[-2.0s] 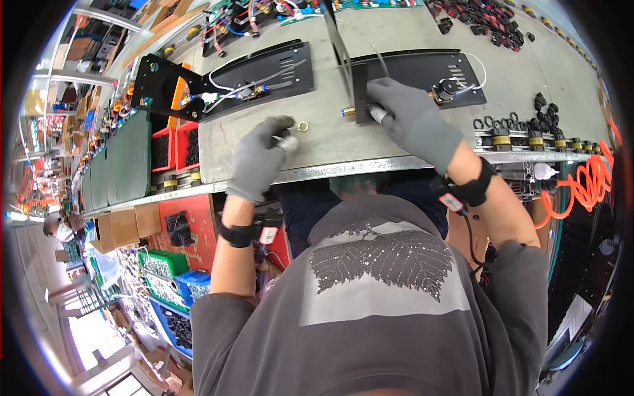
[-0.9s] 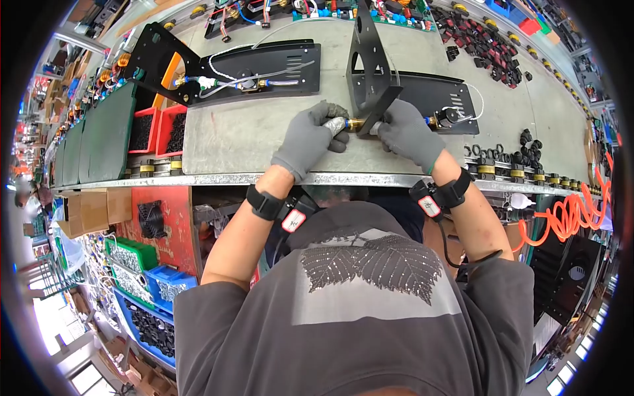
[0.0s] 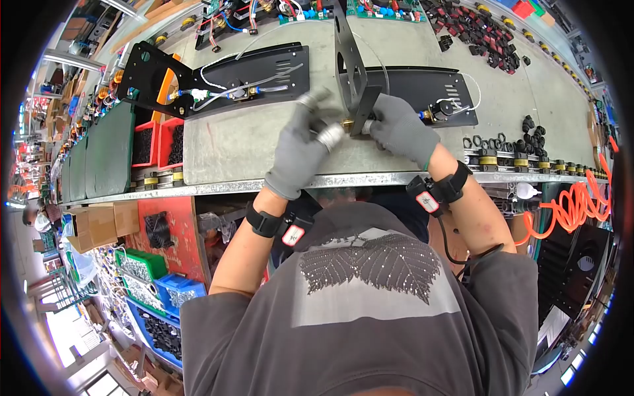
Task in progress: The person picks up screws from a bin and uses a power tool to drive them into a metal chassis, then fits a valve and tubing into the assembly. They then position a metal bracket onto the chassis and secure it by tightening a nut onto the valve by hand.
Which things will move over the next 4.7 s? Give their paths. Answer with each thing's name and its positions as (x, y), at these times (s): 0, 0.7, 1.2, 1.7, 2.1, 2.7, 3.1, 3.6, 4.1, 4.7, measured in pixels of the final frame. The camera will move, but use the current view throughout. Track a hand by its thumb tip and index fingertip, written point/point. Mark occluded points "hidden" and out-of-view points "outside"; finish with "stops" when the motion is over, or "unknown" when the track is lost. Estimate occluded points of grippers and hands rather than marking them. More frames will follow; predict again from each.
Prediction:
black L-shaped metal chassis: (394, 85) (394, 86) (397, 87) (393, 87) (403, 94) (382, 53) stops
black L-shaped metal chassis: (222, 79) (222, 79) (222, 79) (222, 79) (218, 75) (241, 114) (234, 115) (242, 104) stops
valve with tubing and brass fitting: (198, 94) (198, 94) (198, 94) (198, 94) (198, 94) (198, 94) (219, 136) (237, 140) (229, 143) (229, 143)
valve with tubing and brass fitting: (367, 125) (366, 125) (366, 123) (358, 122) (380, 74) stops
brass hex nut: (349, 124) (348, 80) stops
brass hex nut: hidden hidden hidden hidden hidden (193, 144) (189, 149) (207, 163) stops
left hand: (337, 127)/(327, 96) (314, 105)/(323, 109) (347, 123)/(346, 116) (344, 130)/(343, 121) (232, 110)/(224, 89) (274, 151)/(271, 141) (206, 181)/(190, 177) (207, 146)/(190, 132) (212, 167)/(200, 158) (171, 174)/(187, 159)
right hand: (365, 125)/(353, 115) (365, 124)/(355, 113) (364, 123)/(353, 114) (365, 128)/(356, 120) (407, 141)/(405, 127) (409, 114)/(408, 107) (213, 146)/(200, 131) (219, 154)/(206, 152) (219, 148)/(206, 148) (227, 145)/(203, 150)

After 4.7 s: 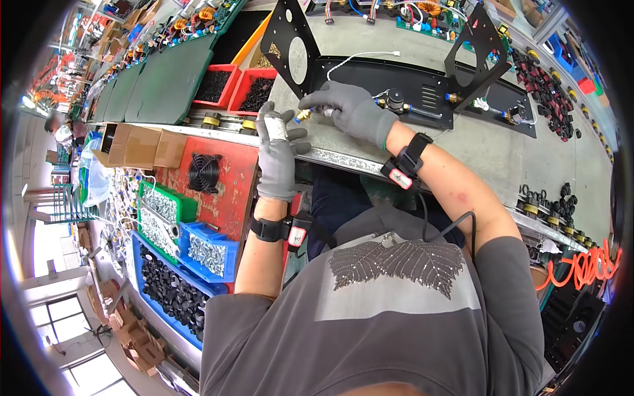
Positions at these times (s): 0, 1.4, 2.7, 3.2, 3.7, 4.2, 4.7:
left hand: (268, 113)/(281, 108) (275, 112)/(278, 105) (306, 119)/(297, 109) (300, 112)/(299, 119) (302, 117)/(302, 120) (297, 121)/(297, 119) (318, 125)/(304, 100)

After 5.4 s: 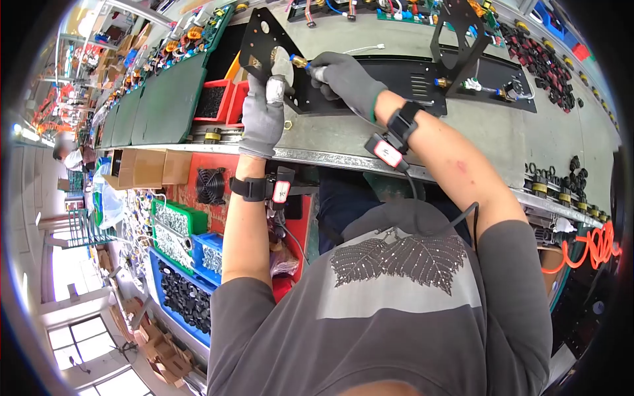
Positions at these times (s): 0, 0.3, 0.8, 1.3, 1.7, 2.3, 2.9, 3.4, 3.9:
black L-shaped metal chassis: (339, 79) (336, 82) (335, 83) (331, 81) (344, 82) (361, 87) (366, 84) stops
valve with tubing and brass fitting: (313, 67) (312, 88) (312, 102) (321, 98) (326, 97) (336, 118) stops
brass hex nut: (287, 125) (287, 125) (287, 125) (287, 125) (287, 125) (288, 125) (288, 126) (301, 123) (314, 121)
left hand: (279, 81)/(264, 63) (282, 74)/(270, 77) (286, 82)/(268, 67) (255, 80)/(266, 69) (291, 108)/(289, 96) (310, 123)/(309, 115) (294, 127)/(284, 119) (297, 121)/(294, 116) (309, 124)/(309, 115)
right hand: (313, 71)/(305, 71) (314, 86)/(315, 92) (315, 100)/(319, 106) (304, 102)/(317, 102) (343, 65)/(334, 56) (333, 118)/(325, 109) (331, 116)/(326, 109) (339, 114)/(325, 105) (341, 113)/(326, 106)

